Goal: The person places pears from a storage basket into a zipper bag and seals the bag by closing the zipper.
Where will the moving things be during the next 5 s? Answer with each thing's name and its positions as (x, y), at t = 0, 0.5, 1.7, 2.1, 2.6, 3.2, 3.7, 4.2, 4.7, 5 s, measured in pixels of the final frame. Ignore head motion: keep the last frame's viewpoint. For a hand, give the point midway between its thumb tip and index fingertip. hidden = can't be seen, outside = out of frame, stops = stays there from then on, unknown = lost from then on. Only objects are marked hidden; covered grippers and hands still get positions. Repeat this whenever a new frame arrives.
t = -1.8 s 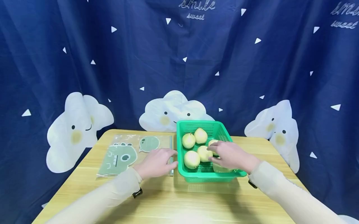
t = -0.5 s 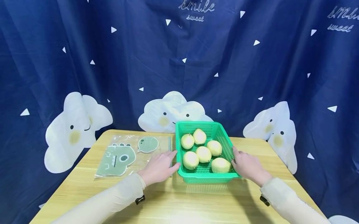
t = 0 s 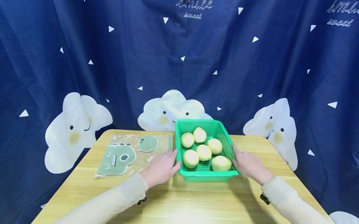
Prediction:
green plastic basket: (207, 150) (211, 150) (223, 151) (225, 150) stops
left hand: (177, 156) (182, 156) (195, 156) (196, 155) (197, 155) (196, 156) (196, 157) (174, 166) (169, 165) (168, 165)
right hand: (233, 151) (238, 152) (251, 153) (252, 153) (251, 152) (252, 154) (252, 155) (247, 154) (224, 154) (206, 152)

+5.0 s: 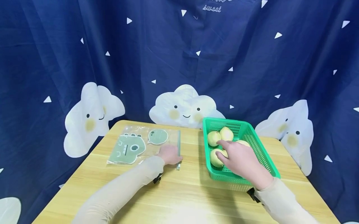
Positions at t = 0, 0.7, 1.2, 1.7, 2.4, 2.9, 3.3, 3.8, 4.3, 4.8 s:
left hand: (177, 159) (177, 160) (177, 159) (178, 160) (176, 156) (175, 150) (173, 146) (172, 146) (171, 141) (172, 144)
right hand: (216, 149) (188, 139) (181, 134) (181, 137) (181, 145) (178, 147) (178, 148) (172, 148) stops

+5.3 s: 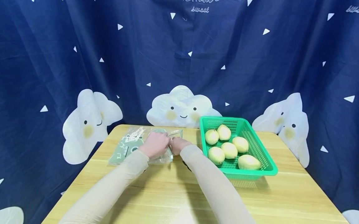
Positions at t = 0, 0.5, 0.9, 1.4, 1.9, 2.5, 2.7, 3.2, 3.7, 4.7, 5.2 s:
right hand: (169, 148) (169, 151) (171, 149) (171, 150) (168, 150) (170, 146) (170, 146) (179, 142) (195, 143) (211, 150) (210, 153)

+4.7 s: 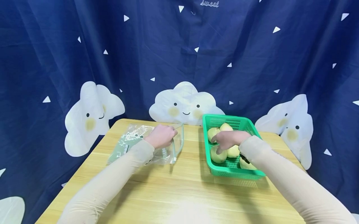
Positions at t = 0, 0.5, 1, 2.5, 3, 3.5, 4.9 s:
yellow pear: (218, 154) (218, 155) (218, 154) (218, 152) (217, 143) (211, 134) (183, 137)
right hand: (214, 149) (213, 152) (213, 155) (214, 152) (214, 144) (204, 134) (175, 134)

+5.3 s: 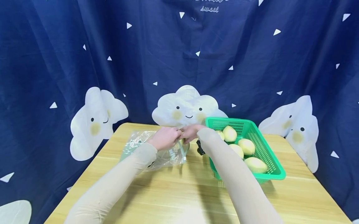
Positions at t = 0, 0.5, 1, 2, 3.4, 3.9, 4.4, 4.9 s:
right hand: (176, 138) (182, 134) (197, 130) (219, 142) (229, 151) (229, 153) (228, 154) (227, 152)

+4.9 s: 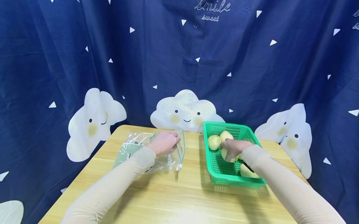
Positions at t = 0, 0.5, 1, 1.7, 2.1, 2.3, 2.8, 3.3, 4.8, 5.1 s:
yellow pear: (229, 154) (226, 148) (221, 143) (214, 139) (206, 137) (203, 137) (196, 137) (190, 143) hidden hidden
right hand: (224, 155) (220, 150) (216, 145) (208, 140) (201, 138) (198, 138) (190, 137) (183, 143) (180, 143) (188, 140)

